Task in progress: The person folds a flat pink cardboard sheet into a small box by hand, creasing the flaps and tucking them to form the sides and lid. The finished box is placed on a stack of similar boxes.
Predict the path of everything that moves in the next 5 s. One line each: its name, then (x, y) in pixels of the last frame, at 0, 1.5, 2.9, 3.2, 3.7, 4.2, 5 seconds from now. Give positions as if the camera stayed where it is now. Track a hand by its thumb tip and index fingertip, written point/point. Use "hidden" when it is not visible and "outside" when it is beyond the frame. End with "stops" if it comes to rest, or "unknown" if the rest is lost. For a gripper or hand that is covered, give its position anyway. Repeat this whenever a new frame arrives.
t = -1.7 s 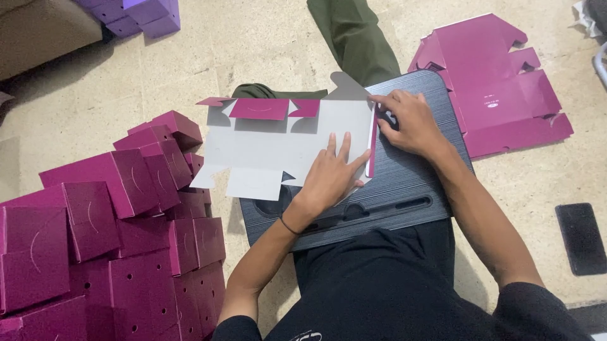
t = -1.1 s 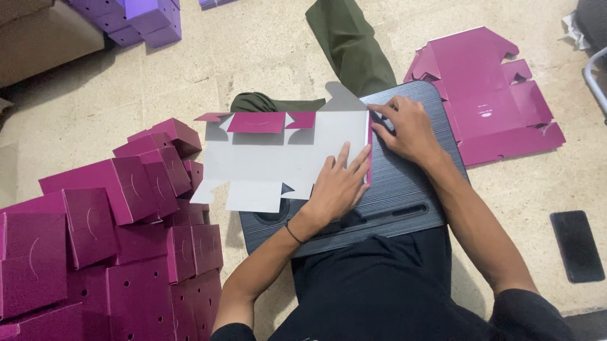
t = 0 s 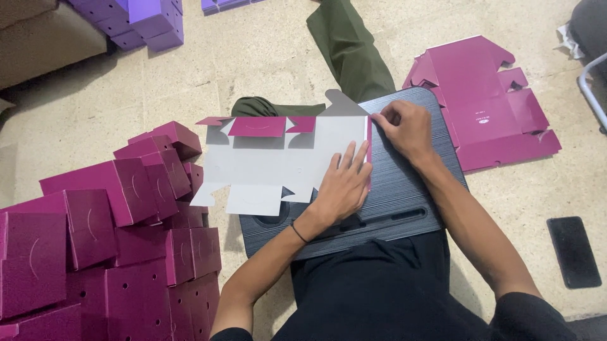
pink cardboard box blank with white inside: (285, 164) (285, 164) (291, 161) (293, 162) (299, 165) stops
left hand: (367, 182)/(367, 170) (361, 182)/(358, 164) (341, 141)/(339, 117) (341, 138)/(340, 118) (349, 145)/(342, 129) (341, 141)/(339, 130) (339, 143)/(336, 133)
right hand: (374, 114)/(382, 117) (368, 179)/(374, 170) (379, 116)/(383, 110) (379, 120)/(382, 119) (385, 122)/(390, 125) (376, 131)/(380, 132) (348, 170)/(343, 164)

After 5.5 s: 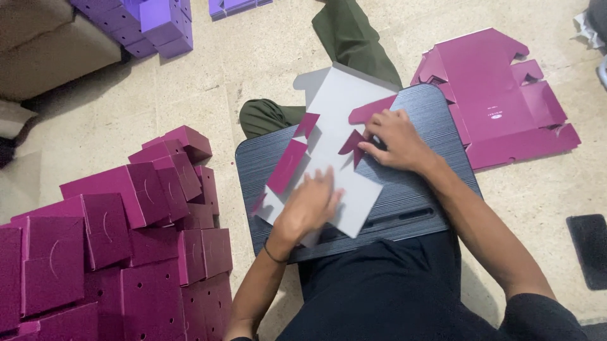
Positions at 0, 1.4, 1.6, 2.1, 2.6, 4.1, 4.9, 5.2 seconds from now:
pink cardboard box blank with white inside: (323, 154) (334, 150) (334, 150) (333, 150) (333, 151) (339, 150) (337, 139) (337, 140)
left hand: (341, 194)/(331, 171) (355, 161)/(359, 136) (355, 160)/(358, 137) (354, 160)/(358, 136) (368, 171)/(356, 138) (351, 153)/(348, 128) (359, 158)/(359, 132) (357, 157)/(359, 132)
right hand: (361, 146)/(367, 140) (372, 139)/(378, 139) (369, 149)/(374, 149) (365, 141)/(379, 145) (362, 151)/(382, 144) (362, 158)/(373, 150) (372, 136)/(378, 137) (371, 148)/(377, 148)

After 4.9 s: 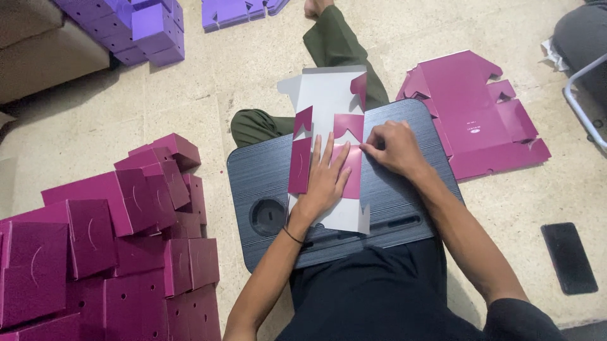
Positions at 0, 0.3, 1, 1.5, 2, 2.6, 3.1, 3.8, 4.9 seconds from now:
pink cardboard box blank with white inside: (329, 149) (329, 150) (330, 149) (331, 146) (330, 143) (359, 128) (364, 127) (363, 125) (340, 131)
left hand: (350, 167)/(350, 142) (349, 166)/(350, 142) (349, 166)/(351, 142) (352, 161)/(352, 137) (350, 161)/(354, 146) (361, 222)/(363, 194) (372, 217)/(363, 188) (373, 217)/(364, 189) (341, 216)/(346, 206)
right hand: (363, 146)/(368, 147) (362, 157)/(368, 158) (361, 178)/(367, 179) (365, 200)/(365, 189) (358, 195)/(366, 191) (364, 182)/(374, 183) (383, 174)/(389, 174) (372, 200)/(379, 201) (385, 190)/(368, 160)

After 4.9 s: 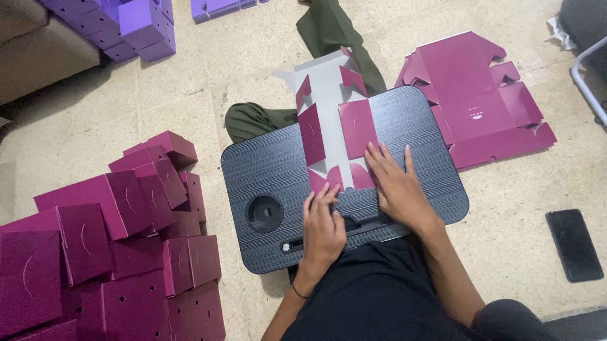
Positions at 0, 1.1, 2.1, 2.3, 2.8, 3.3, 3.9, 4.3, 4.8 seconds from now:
pink cardboard box blank with white inside: (332, 124) (328, 130) (329, 133) (329, 133) (327, 133) (320, 140) (321, 158) (329, 149) (330, 152)
left hand: (335, 212)/(340, 202) (333, 198)/(323, 187) (337, 203)/(324, 173) (340, 207)/(321, 157) (337, 196)/(313, 140) (362, 195)/(339, 170) (365, 177)/(361, 156) (332, 182)/(351, 170) (335, 177)/(354, 158)
right hand: (381, 183)/(362, 153) (343, 188)/(354, 152) (334, 195)/(334, 159) (334, 194)/(334, 160) (337, 191)/(338, 163) (385, 160)/(401, 131) (377, 165)/(369, 143) (364, 168)/(370, 139) (361, 168)/(371, 169)

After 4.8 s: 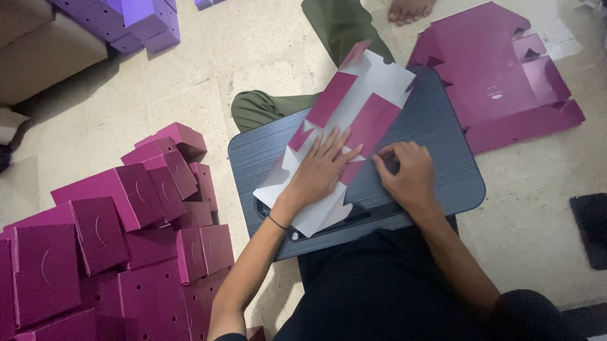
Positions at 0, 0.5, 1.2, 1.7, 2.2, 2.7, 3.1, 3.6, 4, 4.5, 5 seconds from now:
pink cardboard box blank with white inside: (338, 140) (337, 141) (346, 136) (363, 123) (357, 117) (359, 116) (361, 114) (317, 124) (309, 155) stops
left hand: (343, 166)/(362, 146) (343, 165)/(362, 147) (355, 162)/(372, 142) (356, 152)/(367, 136) (347, 177)/(360, 146) (348, 171)/(362, 141) (349, 169)/(363, 140) (365, 145)/(337, 126) (366, 148)/(341, 145) (390, 175)/(344, 157) (388, 185)/(336, 151)
right hand: (371, 156)/(381, 157) (364, 161)/(373, 167) (362, 186)/(359, 182) (355, 184)/(361, 177) (368, 167)/(378, 165) (374, 167)/(380, 169) (365, 196)/(367, 195) (375, 172)/(370, 166) (412, 160)/(420, 145) (387, 163)/(391, 160) (404, 141)/(412, 143)

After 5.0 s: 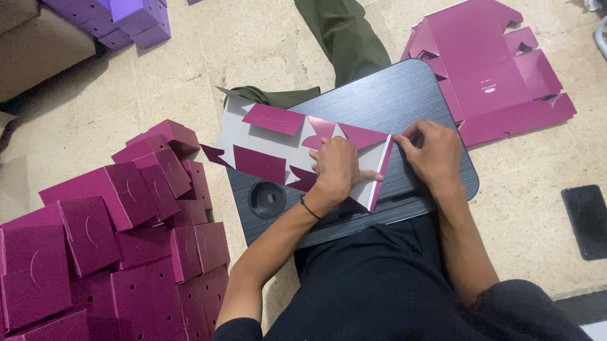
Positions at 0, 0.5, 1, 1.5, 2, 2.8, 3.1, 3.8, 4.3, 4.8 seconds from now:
pink cardboard box blank with white inside: (302, 154) (302, 154) (302, 155) (299, 152) (303, 150) (318, 148) (317, 144) (295, 91) (337, 113) (320, 123)
left hand: (382, 180)/(330, 147) (381, 176)/(331, 147) (379, 172)/(333, 147) (369, 147)/(338, 145) (356, 161)/(333, 140) (279, 148)/(294, 105) (279, 149)/(279, 115) (258, 101)/(260, 91) (327, 142)/(322, 132) (342, 201)/(340, 192)
right hand: (397, 136)/(405, 138) (393, 151)/(399, 154) (383, 195)/(387, 198) (381, 202)/(383, 196) (374, 192)/(371, 189) (397, 157)/(396, 151) (398, 150)/(404, 130) (412, 144)/(432, 116) (392, 171)/(387, 155) (397, 154)/(392, 157)

